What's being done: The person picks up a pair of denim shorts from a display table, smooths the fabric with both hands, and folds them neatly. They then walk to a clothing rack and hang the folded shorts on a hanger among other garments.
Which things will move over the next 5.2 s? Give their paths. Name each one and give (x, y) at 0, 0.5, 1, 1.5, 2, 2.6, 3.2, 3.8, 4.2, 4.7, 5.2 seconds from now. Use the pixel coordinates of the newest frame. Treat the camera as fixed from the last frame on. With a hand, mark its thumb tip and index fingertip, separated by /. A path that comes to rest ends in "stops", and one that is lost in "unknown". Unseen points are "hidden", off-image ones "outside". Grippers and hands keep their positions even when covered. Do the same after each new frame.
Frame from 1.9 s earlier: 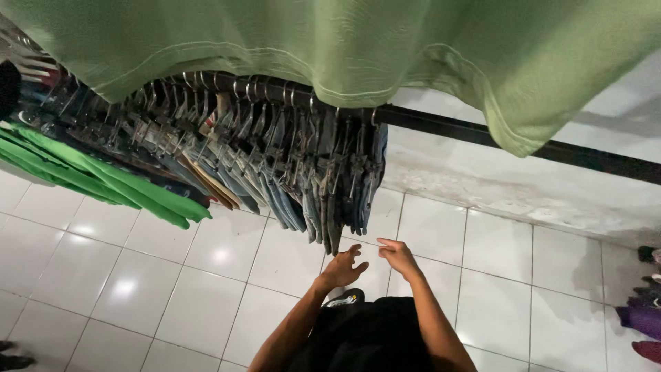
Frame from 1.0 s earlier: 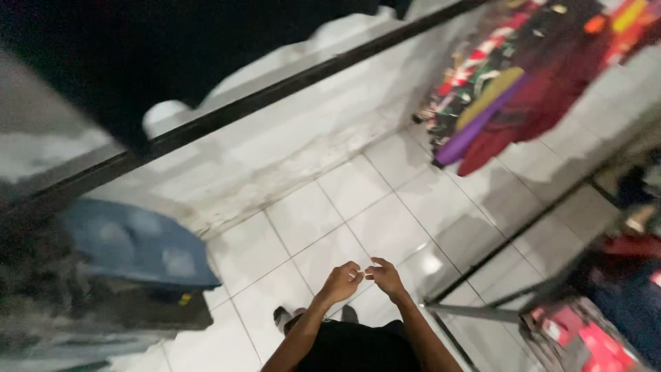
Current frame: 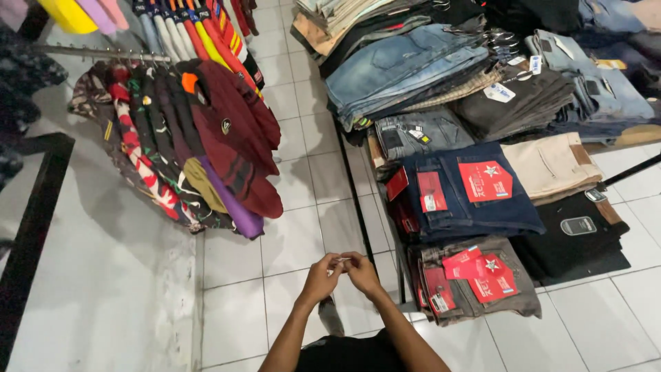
distressed blue denim shorts with red tag on a clip hanger: (398, 64) (398, 64) (398, 64) (426, 29) (402, 62) (407, 43) (402, 40) (408, 45) (412, 35) (416, 32) (416, 43)
left hand: (342, 266)/(341, 258) (401, 133)/(397, 118) (401, 60)/(400, 49) (410, 55)/(411, 45) (401, 68)/(397, 67) (400, 40)/(397, 40) (394, 33)/(394, 28) (390, 38)/(387, 43) (392, 22)/(389, 23) (378, 38)/(381, 43) (385, 36)/(385, 38)
right hand: (346, 263)/(342, 256) (412, 147)/(414, 141) (421, 72)/(424, 73) (404, 70)/(425, 80) (416, 75)/(420, 81) (435, 67)/(433, 68) (418, 72)/(404, 77) (409, 77)/(398, 78) (409, 76)/(399, 78) (413, 53)/(403, 53) (410, 72)/(413, 81)

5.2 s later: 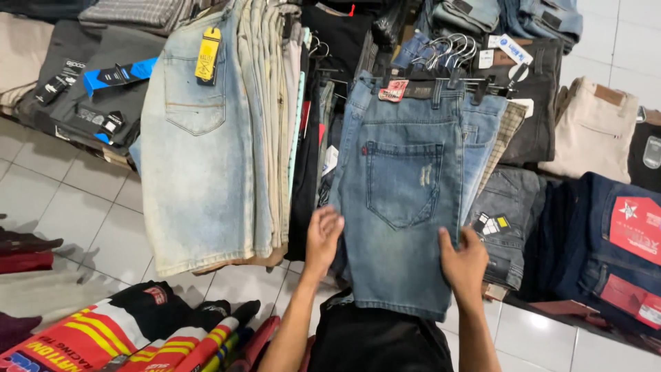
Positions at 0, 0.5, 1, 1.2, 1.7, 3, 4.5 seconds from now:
distressed blue denim shorts with red tag on a clip hanger: (399, 196) (401, 200) (402, 214) (402, 214) (402, 215) (402, 208) (406, 210)
left hand: (343, 220)/(331, 209) (350, 166)/(343, 177) (358, 170)/(356, 186) (363, 164)/(361, 177) (370, 156)/(358, 160) (349, 182)/(348, 197) (349, 205)/(342, 209)
right hand: (444, 234)/(453, 235) (455, 155)/(456, 168) (448, 155)/(469, 166) (444, 148)/(460, 160) (452, 153)/(463, 159) (449, 201)/(460, 205) (451, 238)/(451, 253)

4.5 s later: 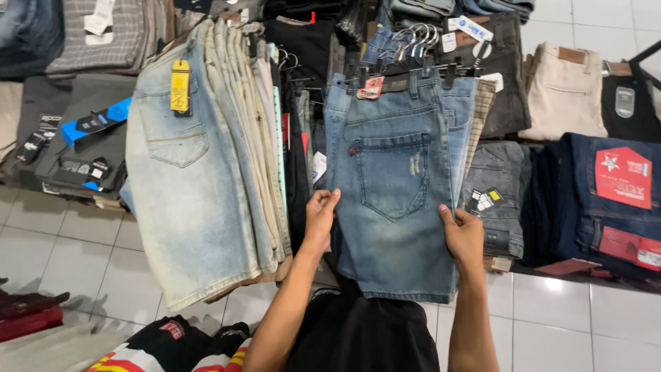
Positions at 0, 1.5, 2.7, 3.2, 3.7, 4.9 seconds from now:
distressed blue denim shorts with red tag on a clip hanger: (395, 188) (397, 187) (388, 177) (387, 178) (390, 169) (395, 178)
left hand: (339, 191)/(332, 197) (340, 216)/(343, 216) (349, 191)/(343, 191) (352, 205)/(336, 203) (360, 253)/(352, 259) (355, 274)/(348, 259)
right hand: (442, 210)/(444, 224) (440, 214)/(440, 224) (426, 199)/(444, 201) (371, 216)/(377, 206) (327, 187)/(341, 181) (334, 171)/(344, 170)

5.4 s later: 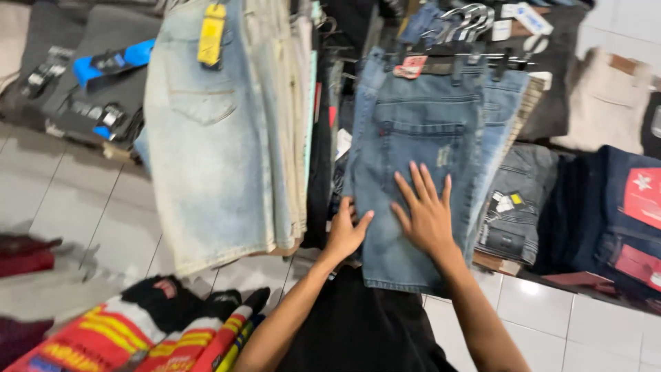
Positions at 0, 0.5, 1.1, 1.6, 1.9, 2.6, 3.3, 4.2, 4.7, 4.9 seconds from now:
distressed blue denim shorts with red tag on a clip hanger: (413, 174) (404, 180) (405, 189) (408, 198) (405, 204) (397, 198) (407, 193) (410, 197) (415, 195) (415, 195)
left hand: (375, 214)/(359, 200) (352, 180)/(340, 170) (357, 180)/(351, 175) (356, 191)/(346, 185) (361, 238)/(346, 229) (362, 265)/(357, 252) (352, 188)/(339, 179) (361, 177)/(353, 190) (386, 170)/(379, 176) (379, 166)/(370, 177)
right hand: (392, 204)/(395, 175) (445, 244)/(458, 244) (446, 253)/(455, 256) (452, 266)/(461, 265) (443, 268)/(444, 269) (445, 275)/(446, 273) (455, 184)/(463, 188) (464, 189)/(468, 193) (466, 173)/(477, 169) (467, 174)/(478, 173)

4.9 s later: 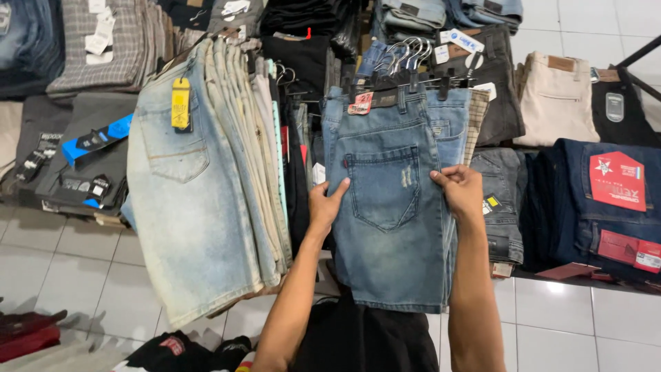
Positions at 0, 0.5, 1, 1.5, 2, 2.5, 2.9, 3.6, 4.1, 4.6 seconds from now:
distressed blue denim shorts with red tag on a clip hanger: (387, 199) (382, 200) (372, 186) (373, 160) (383, 160) (369, 175) (380, 186) (393, 188) (399, 195) (392, 175)
left hand: (349, 178)/(343, 189) (334, 177)/(333, 192) (379, 161)/(389, 150) (404, 137)/(424, 120) (422, 109)/(428, 113) (381, 174)/(369, 139) (363, 179)/(341, 159) (365, 215)/(337, 192) (372, 238)/(361, 238) (355, 237)/(343, 237)
right hand: (432, 173)/(441, 171) (430, 217)/(440, 217) (421, 204)/(433, 196) (417, 141)/(427, 140) (431, 239)/(440, 240) (425, 227)/(434, 210) (397, 184)/(428, 158) (380, 105)/(394, 87) (393, 89)/(404, 76) (428, 44)/(433, 45)

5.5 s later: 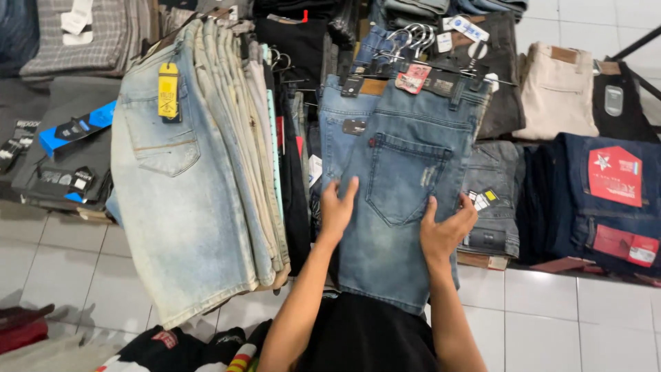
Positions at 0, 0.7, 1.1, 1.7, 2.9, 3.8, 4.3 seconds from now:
distressed blue denim shorts with red tag on a clip hanger: (403, 190) (389, 194) (387, 194) (392, 197) (394, 207) (393, 213) (391, 213)
left hand: (357, 176)/(348, 183) (342, 172)/(338, 174) (345, 171)/(335, 178) (338, 188)/(328, 187) (340, 211)/(328, 203) (358, 248)/(353, 254) (357, 271)/(339, 270)
right hand: (430, 196)/(461, 191) (439, 180)/(452, 183) (436, 161)/(450, 179) (434, 209)/(443, 212) (432, 226)/(443, 229) (443, 235)/(437, 246) (439, 264)/(433, 264)

